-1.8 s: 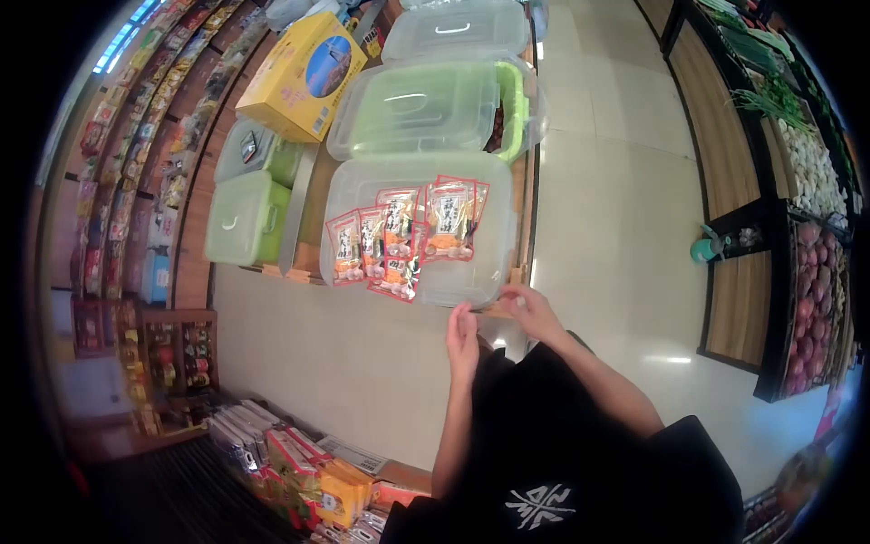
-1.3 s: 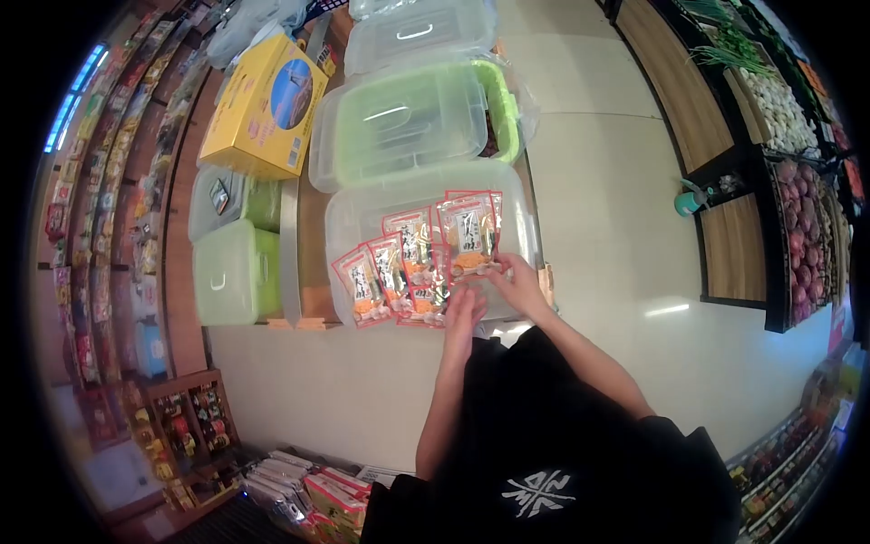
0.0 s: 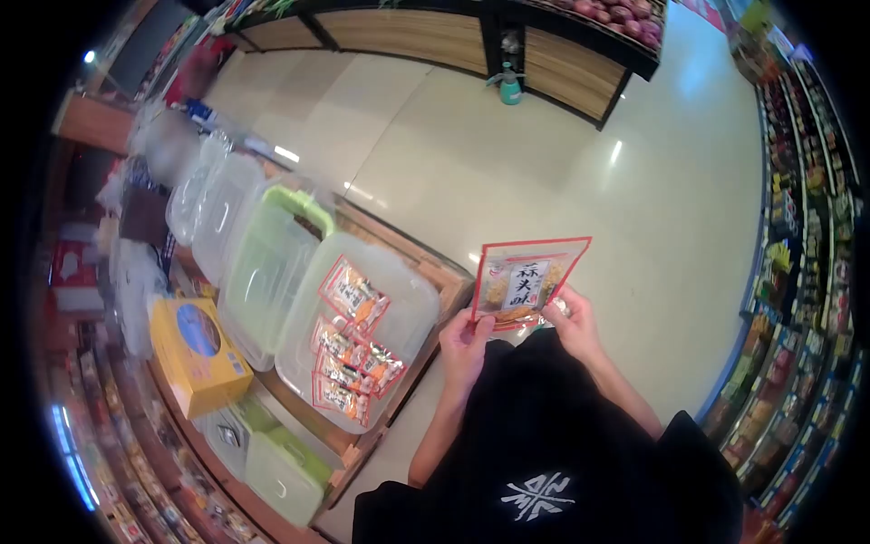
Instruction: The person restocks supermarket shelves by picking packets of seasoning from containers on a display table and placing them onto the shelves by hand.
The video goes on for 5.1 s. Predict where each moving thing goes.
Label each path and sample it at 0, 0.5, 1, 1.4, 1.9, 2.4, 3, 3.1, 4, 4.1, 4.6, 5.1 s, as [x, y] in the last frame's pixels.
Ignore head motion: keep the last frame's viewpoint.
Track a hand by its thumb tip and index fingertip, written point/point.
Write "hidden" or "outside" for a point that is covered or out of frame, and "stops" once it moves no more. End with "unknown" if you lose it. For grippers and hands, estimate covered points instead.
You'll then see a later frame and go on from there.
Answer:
red-edged seasoning packet: [526, 282] [666, 247] [730, 248] [772, 249] [774, 218] [785, 207] [813, 199] [815, 205] [828, 189] [830, 184] [836, 188] hidden
left hand: [491, 319]/[491, 315] [648, 269]/[644, 272] [713, 253]/[710, 256] [759, 242]/[756, 239] [767, 211]/[763, 212] [780, 198]/[776, 201] [812, 191]/[809, 194] [814, 196]/[811, 199] [827, 187]/[825, 189] stops
right hand: [541, 304]/[538, 298] [679, 274]/[676, 265] [730, 273]/[728, 274] [766, 267]/[765, 261] [775, 232]/[775, 227] [787, 213]/[788, 211] [815, 210]/[813, 208] [820, 213]/[818, 212] [831, 193]/[831, 193] [831, 189]/[831, 189] [840, 192]/[838, 193] unknown

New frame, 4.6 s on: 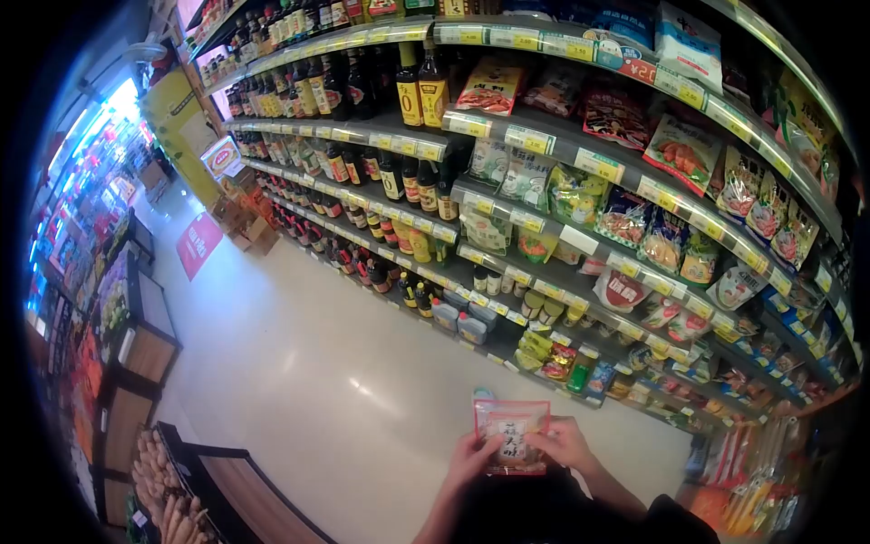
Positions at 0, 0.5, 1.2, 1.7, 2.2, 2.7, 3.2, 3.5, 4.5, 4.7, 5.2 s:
red-edged seasoning packet: [511, 437] [546, 219] [562, 78] [542, 96] [542, 98] [546, 98] [546, 98] hidden hidden hidden hidden
small white paper scrap: hidden hidden hidden hidden hidden hidden [484, 384] [498, 445] outside outside outside
left hand: [500, 438]/[502, 430] [500, 287]/[487, 253] [558, 111]/[545, 110] [503, 294]/[496, 285] [488, 413]/[478, 406] [484, 446]/[476, 442] [491, 438]/[481, 437] [498, 459]/[487, 459] outside outside outside
right hand: [529, 438]/[527, 432] [567, 216]/[572, 202] [569, 86]/[581, 79] [565, 93]/[578, 82] [555, 81]/[556, 73] [563, 99]/[575, 86] [489, 387]/[473, 374] [501, 445]/[494, 447] outside outside outside

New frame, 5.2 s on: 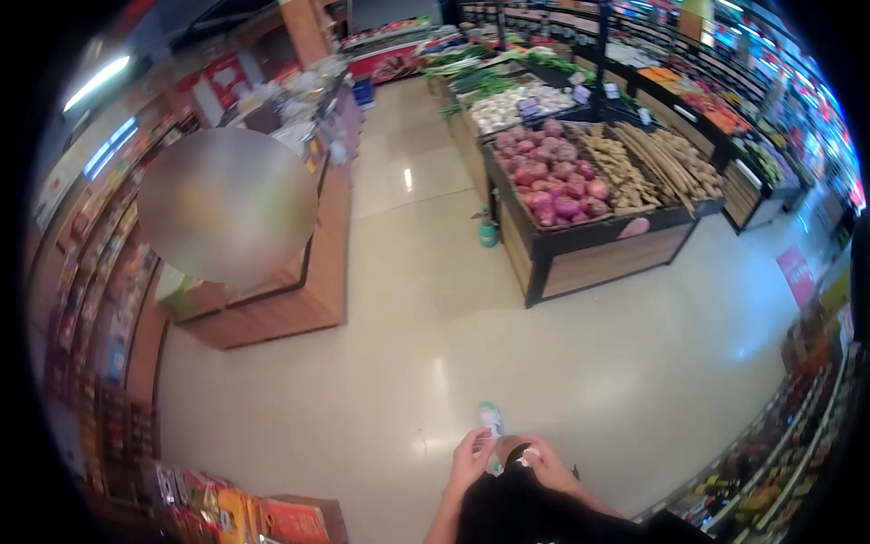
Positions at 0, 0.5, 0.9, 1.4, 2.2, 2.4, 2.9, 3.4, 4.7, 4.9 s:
red-edged seasoning packet: hidden hidden hidden hidden [255, 233] [255, 233] [255, 233] [257, 232] [265, 261] [270, 269]
small white paper scrap: [526, 457] [464, 404] [425, 357] hidden hidden hidden hidden hidden hidden hidden
left hand: [493, 442]/[488, 430] [426, 407]/[421, 400] [388, 367]/[383, 362] [347, 342]/[344, 339] [273, 301]/[272, 299] [273, 288]/[272, 287] [259, 249]/[259, 251] [249, 239]/[251, 240] [261, 254]/[265, 258] [263, 257]/[268, 263]
right hand: [528, 454]/[523, 440] [465, 398]/[459, 387] [428, 357]/[414, 347] [384, 323]/[381, 323] [294, 283]/[296, 286] [287, 266]/[289, 268] [261, 236]/[262, 240] [255, 236]/[260, 238] [247, 261]/[256, 258] [255, 273]/[262, 273]

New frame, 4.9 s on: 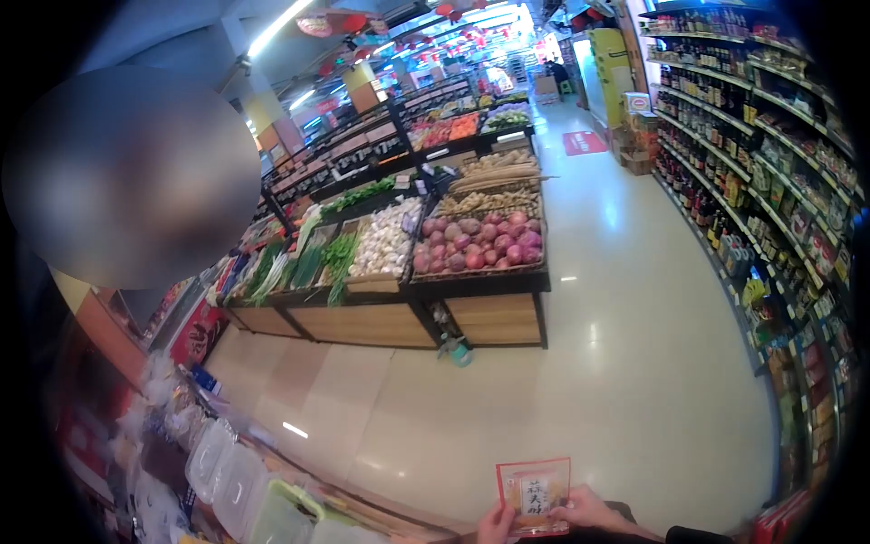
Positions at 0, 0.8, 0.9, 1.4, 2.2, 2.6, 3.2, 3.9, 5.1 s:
red-edged seasoning packet: [534, 496] [645, 447] [655, 439] [660, 396] [701, 328] [723, 302] [754, 256] [764, 232] [759, 197]
left hand: [511, 506]/[515, 505] [625, 446]/[626, 452] [632, 441]/[631, 446] [639, 395]/[643, 403] [690, 320]/[689, 320] [714, 287]/[714, 286] [744, 248]/[741, 248] [762, 227]/[758, 228] [755, 192]/[756, 196]
right hand: [548, 511]/[547, 503] [656, 452]/[651, 450] [663, 443]/[659, 444] [672, 402]/[667, 403] [715, 324]/[713, 319] [730, 305]/[727, 299] [764, 252]/[761, 252] [769, 229]/[770, 232] [763, 197]/[764, 198]

